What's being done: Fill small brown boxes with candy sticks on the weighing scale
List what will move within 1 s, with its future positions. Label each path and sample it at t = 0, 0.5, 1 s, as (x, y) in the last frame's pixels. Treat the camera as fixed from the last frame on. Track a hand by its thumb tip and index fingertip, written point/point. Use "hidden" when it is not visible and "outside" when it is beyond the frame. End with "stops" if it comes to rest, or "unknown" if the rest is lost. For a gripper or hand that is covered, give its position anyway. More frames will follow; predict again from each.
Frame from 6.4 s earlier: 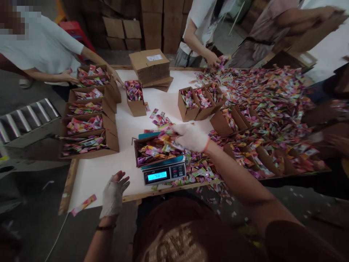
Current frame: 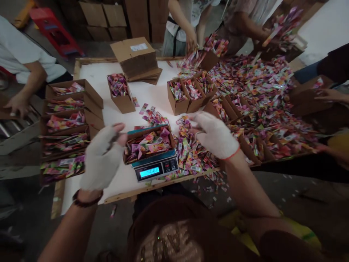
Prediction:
left hand: (137, 134)/(135, 123) (113, 155)/(111, 153) unknown

